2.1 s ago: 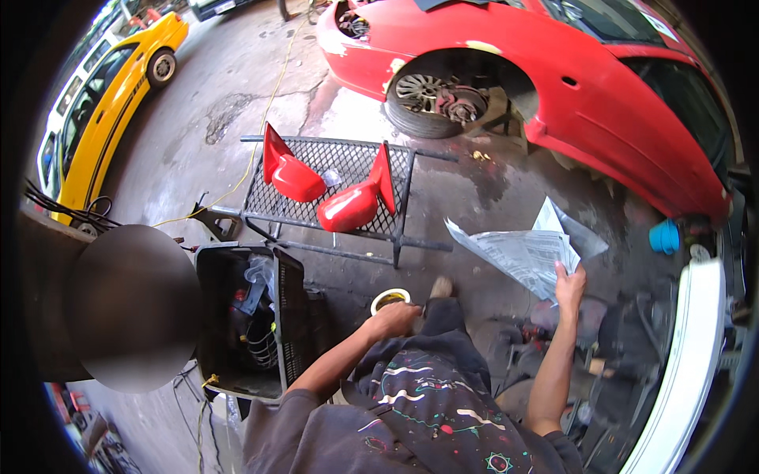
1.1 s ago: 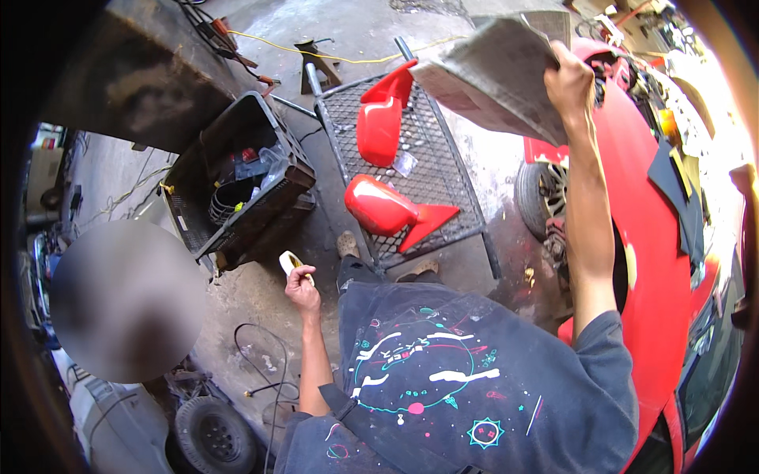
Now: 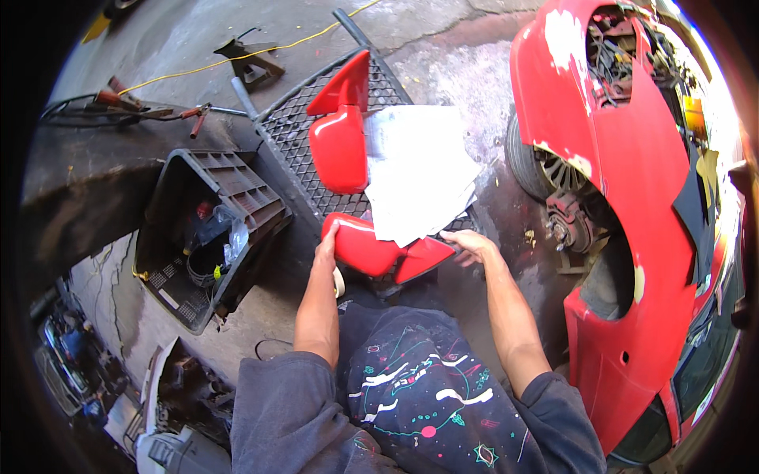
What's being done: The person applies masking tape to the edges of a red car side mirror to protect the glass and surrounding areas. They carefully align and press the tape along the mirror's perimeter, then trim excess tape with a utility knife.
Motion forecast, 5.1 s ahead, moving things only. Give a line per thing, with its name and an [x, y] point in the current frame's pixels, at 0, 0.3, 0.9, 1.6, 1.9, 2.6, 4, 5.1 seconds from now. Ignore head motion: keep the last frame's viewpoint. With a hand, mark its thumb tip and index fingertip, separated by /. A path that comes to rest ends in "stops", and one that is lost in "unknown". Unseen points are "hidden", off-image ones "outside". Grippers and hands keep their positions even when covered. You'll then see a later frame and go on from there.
red side mirror: [377, 250] [374, 258] [341, 274] [375, 278] [400, 253] [406, 201] [429, 195] [429, 192]
masking tape roll: [338, 282] [320, 289] [324, 319] hidden hidden [411, 280] hidden hidden
left hand: [338, 220]/[337, 237] [333, 233]/[329, 248] [281, 267]/[315, 266] [312, 269]/[332, 234] [349, 260]/[358, 256] [399, 245]/[399, 243] [403, 238]/[390, 231] [391, 245]/[376, 238]
right hand: [438, 235]/[447, 242] [432, 267]/[425, 262] [462, 305]/[448, 291] [476, 251]/[457, 267] [461, 200]/[456, 212] [391, 148]/[397, 148] [454, 148]/[451, 147] [481, 173]/[482, 170]

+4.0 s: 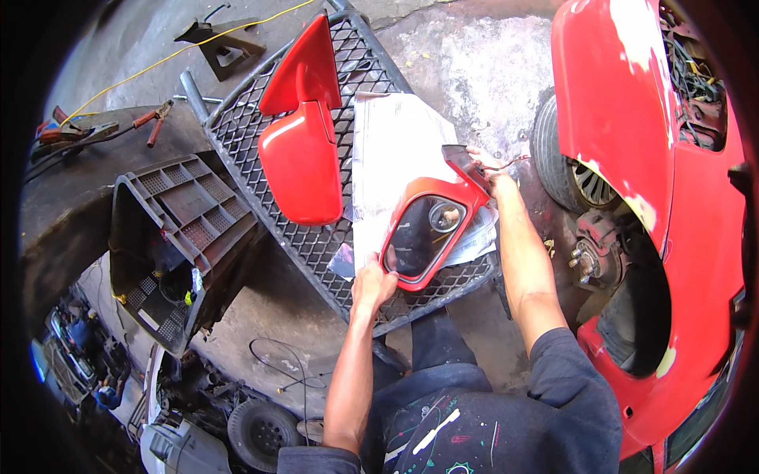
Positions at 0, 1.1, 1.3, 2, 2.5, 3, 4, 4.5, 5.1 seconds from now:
masking tape roll: hidden hidden [340, 322] [315, 420] [291, 435] [314, 463] outside [302, 463] [312, 410]
left hand: [393, 274]/[379, 260] [375, 291]/[359, 274] [360, 291]/[359, 281] [284, 397]/[300, 375] [230, 397]/[270, 406] [288, 440]/[296, 416] outside [252, 457]/[249, 463] [271, 387]/[265, 393]
right hand: [470, 150]/[466, 147] [503, 187]/[505, 182] [506, 226]/[509, 235] [338, 461]/[343, 430] [313, 451]/[306, 452] outside/[314, 472] outside [283, 449]/[278, 449] [285, 424]/[293, 413]

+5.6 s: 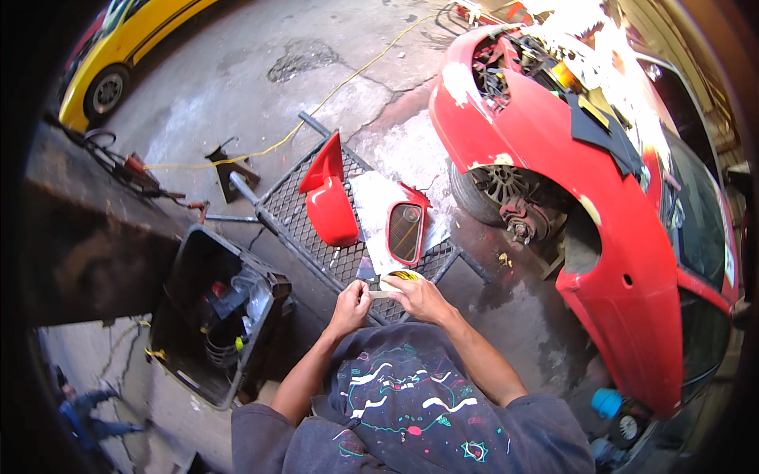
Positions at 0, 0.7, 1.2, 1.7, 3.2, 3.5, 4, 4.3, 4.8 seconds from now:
masking tape roll: [403, 282] [440, 262] [448, 247] [460, 237] [390, 295] stops
strip of masking tape: [379, 294] [411, 276] [396, 283] [392, 282] [345, 351] [371, 322] [407, 282] [445, 268] [510, 285]
left hand: [367, 291]/[364, 295] [397, 283]/[394, 285] [358, 302]/[355, 307] [338, 312]/[335, 317] [340, 367]/[330, 367] [357, 347]/[349, 335] [410, 288]/[403, 273] [410, 261]/[380, 245] [406, 254]/[393, 252]
right hand: [392, 292]/[388, 278] [440, 268]/[433, 258] [441, 257]/[434, 249] [456, 247]/[448, 239] [394, 309]/[391, 305] [386, 310]/[376, 298] [405, 296]/[400, 290] [478, 266]/[476, 267] [533, 276]/[531, 274]

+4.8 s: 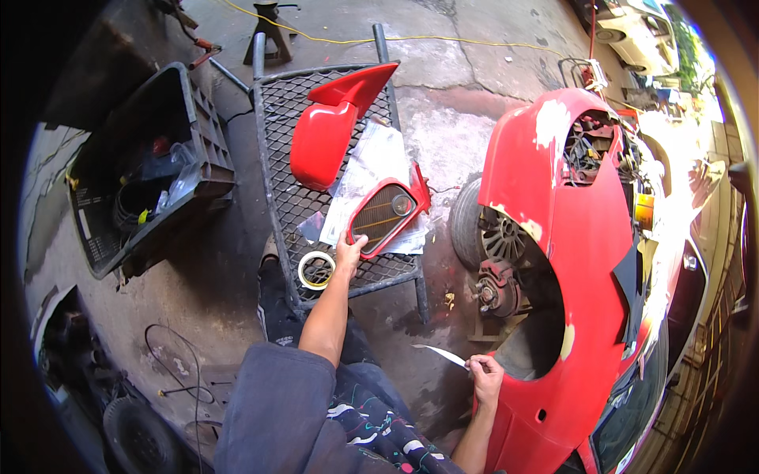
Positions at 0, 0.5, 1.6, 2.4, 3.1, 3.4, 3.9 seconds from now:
red side mirror: [387, 216] [403, 197] [362, 349] [342, 337] [368, 343] [360, 334] [355, 326]
strip of masking tape: [444, 353] [452, 345] [427, 310] [382, 287] [407, 315] [394, 321] [393, 317]
left hand: [366, 239]/[355, 226] [376, 217]/[365, 201] [415, 324]/[349, 296] [368, 237]/[390, 268] [406, 253]/[434, 235] [383, 236]/[413, 221] [357, 211]/[394, 214]
right hand: [471, 363]/[471, 360] [484, 353]/[484, 350] [423, 342]/[417, 306] [383, 326]/[386, 309] [425, 317]/[409, 295] [402, 316]/[416, 282] [389, 303]/[413, 246]

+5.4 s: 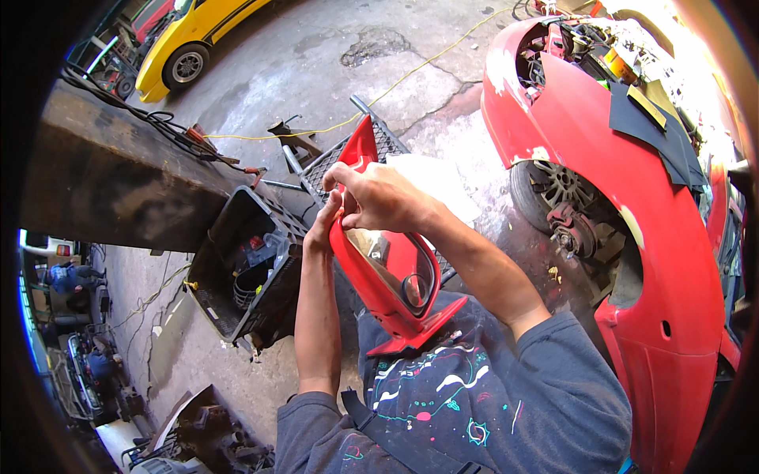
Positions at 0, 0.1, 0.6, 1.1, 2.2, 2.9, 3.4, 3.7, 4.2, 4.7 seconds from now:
red side mirror: [389, 273] [389, 275] [382, 279] [378, 281] [376, 283] [376, 284] [379, 285] [378, 284] [378, 278] [383, 279]
strip of masking tape: [359, 238] [360, 240] [355, 240] [347, 245] [344, 247] hidden hidden hidden [389, 198] [385, 201]
left hand: [326, 194]/[364, 189] [326, 195]/[364, 192] [311, 199]/[357, 198] [301, 206]/[342, 199] [294, 204]/[337, 199] [302, 204]/[347, 201] [305, 195]/[352, 210] [312, 199]/[354, 194] [345, 192]/[377, 194] [369, 182]/[385, 195]
right hand: [343, 224]/[329, 185] [343, 226]/[332, 186] [343, 223]/[330, 186] [337, 240]/[311, 202] [332, 226]/[313, 202] [329, 226]/[325, 188] [335, 225]/[336, 182] [334, 230]/[335, 187] [404, 192]/[402, 160] [397, 210]/[383, 157]

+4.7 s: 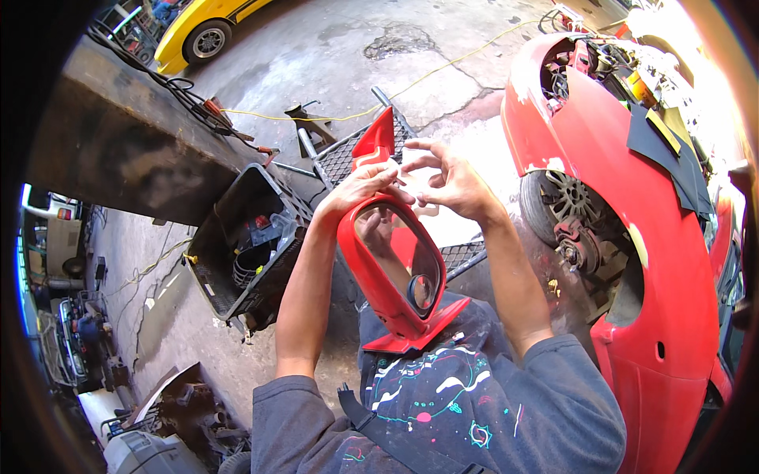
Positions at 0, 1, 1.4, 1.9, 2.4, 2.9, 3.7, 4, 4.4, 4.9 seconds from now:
red side mirror: [395, 268] [393, 264] [389, 264] [395, 261] [394, 258] [408, 259] [407, 259] [403, 260] [397, 256] [392, 245]
strip of masking tape: [406, 190] [396, 167] [397, 176] [408, 177] [402, 172] [428, 175] [419, 169] [412, 169] [400, 159] [385, 146]
left hand: [391, 168]/[405, 184] [386, 165]/[406, 169] [380, 168]/[396, 181] [390, 167]/[404, 180] [392, 168]/[404, 183] [417, 176]/[430, 188] [409, 171]/[424, 180] [405, 174]/[421, 173] [398, 173]/[411, 163] [377, 160]/[392, 143]
right hand: [418, 199]/[409, 145] [429, 195]/[433, 199] [450, 203]/[446, 182] [455, 226]/[448, 198] [461, 204]/[459, 204] [488, 190]/[486, 195] [525, 205]/[524, 209] [503, 201]/[503, 195] [441, 248]/[426, 241] [430, 259]/[408, 251]

